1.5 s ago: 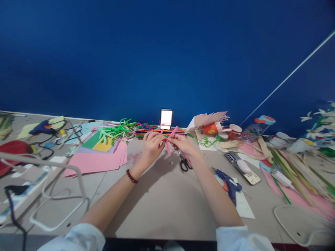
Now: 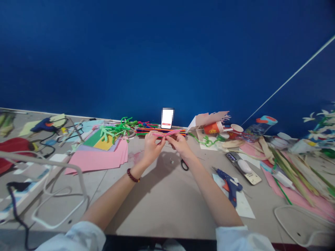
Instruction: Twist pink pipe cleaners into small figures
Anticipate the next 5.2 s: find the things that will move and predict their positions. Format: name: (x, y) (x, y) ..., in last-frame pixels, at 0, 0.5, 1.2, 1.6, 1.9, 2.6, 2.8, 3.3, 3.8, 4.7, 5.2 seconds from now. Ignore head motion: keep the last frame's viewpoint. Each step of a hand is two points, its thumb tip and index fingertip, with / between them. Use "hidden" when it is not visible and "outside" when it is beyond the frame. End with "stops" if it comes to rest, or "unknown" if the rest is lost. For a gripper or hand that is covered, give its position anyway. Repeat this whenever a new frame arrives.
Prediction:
pink pipe cleaner figure: (165, 137) (168, 140) (168, 140) (169, 143) (170, 150) (166, 142) (167, 143) (169, 153) (166, 142) (169, 144) (171, 149)
left hand: (165, 137)/(165, 137) (169, 138)/(170, 140) (169, 138)/(169, 139) (170, 142)/(170, 143) (174, 149)/(172, 152) (167, 139)/(166, 142) (167, 138)/(168, 142) (173, 154)/(170, 156) (167, 138)/(166, 142) (170, 140)/(169, 143) (175, 149)/(174, 152)
right hand: (166, 136)/(167, 136) (170, 137)/(169, 137) (170, 137)/(169, 137) (171, 141)/(171, 140) (175, 146)/(175, 146) (171, 141)/(168, 143) (172, 141)/(169, 143) (173, 147)/(175, 148) (171, 141)/(171, 144) (176, 138)/(173, 138) (177, 141)/(176, 144)

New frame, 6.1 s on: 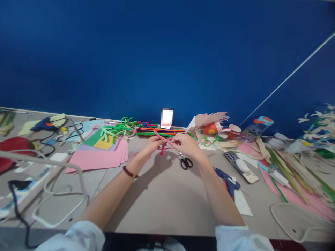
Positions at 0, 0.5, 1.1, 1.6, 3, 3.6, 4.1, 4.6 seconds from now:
pink pipe cleaner figure: (164, 143) (168, 149) (165, 142) (168, 152) (169, 147) (168, 150) (169, 147) (168, 150)
left hand: (166, 141)/(166, 142) (170, 147)/(168, 149) (165, 138)/(165, 140) (173, 153)/(171, 156) (171, 144)/(170, 148) (174, 147)/(171, 152) (170, 145)/(169, 149) (174, 150)/(172, 154)
right hand: (171, 143)/(171, 146) (174, 140)/(173, 142) (173, 142)/(171, 145) (176, 141)/(177, 143) (176, 141)/(175, 143) (174, 143)/(174, 146) (177, 141)/(176, 143) (175, 144)/(174, 147)

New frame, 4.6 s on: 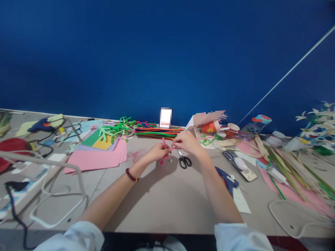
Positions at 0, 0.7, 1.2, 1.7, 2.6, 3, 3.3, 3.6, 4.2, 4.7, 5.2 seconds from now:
pink pipe cleaner figure: (166, 149) (166, 151) (162, 145) (167, 149) (167, 149) (164, 143) (166, 147) (166, 148) (163, 143) stops
left hand: (172, 150)/(170, 153) (171, 149)/(169, 154) (166, 143)/(165, 146) (169, 148)/(169, 151) (173, 151)/(171, 155) (165, 138)/(165, 142) (171, 148)/(169, 152) (171, 150)/(170, 154) (164, 139)/(163, 144) (167, 141)/(166, 146) (168, 143)/(166, 148)

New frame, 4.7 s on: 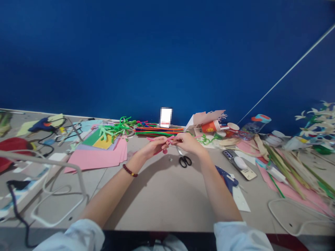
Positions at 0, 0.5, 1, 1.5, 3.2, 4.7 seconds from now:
pink pipe cleaner figure: (166, 143) (164, 143) (162, 142) (164, 145) (160, 143) (163, 142)

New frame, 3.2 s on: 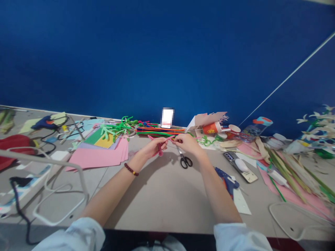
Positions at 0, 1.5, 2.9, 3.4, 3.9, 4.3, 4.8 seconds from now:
left hand: (167, 139)/(165, 144) (167, 140)/(167, 143) (168, 144)/(167, 147) (166, 140)/(166, 143) (170, 146)/(169, 150) (171, 138)/(172, 138) (173, 143)/(171, 146)

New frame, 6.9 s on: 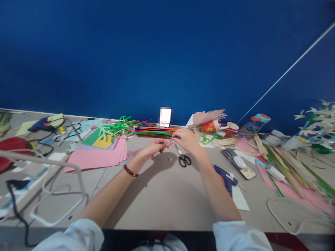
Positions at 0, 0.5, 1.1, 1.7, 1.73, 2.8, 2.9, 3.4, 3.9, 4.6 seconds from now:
pink pipe cleaner figure: (162, 144) (157, 143) (163, 144) (157, 145) (157, 145) (158, 149) (158, 149) (158, 150) (163, 142) (162, 143)
left hand: (169, 145)/(168, 148) (163, 136)/(162, 138) (168, 147)/(168, 149) (165, 136)/(163, 140) (165, 136)/(163, 141) (169, 146)/(163, 147) (168, 146)/(162, 148) (166, 139)/(160, 148) (164, 143)/(169, 135) (163, 139)/(166, 143)
right hand: (174, 138)/(173, 141) (170, 139)/(167, 141) (172, 139)/(172, 142) (171, 139)/(169, 141) (171, 138)/(168, 140) (160, 138)/(158, 138) (160, 138)/(159, 139) (161, 138)/(161, 140) (170, 130)/(169, 132) (166, 133)/(164, 133)

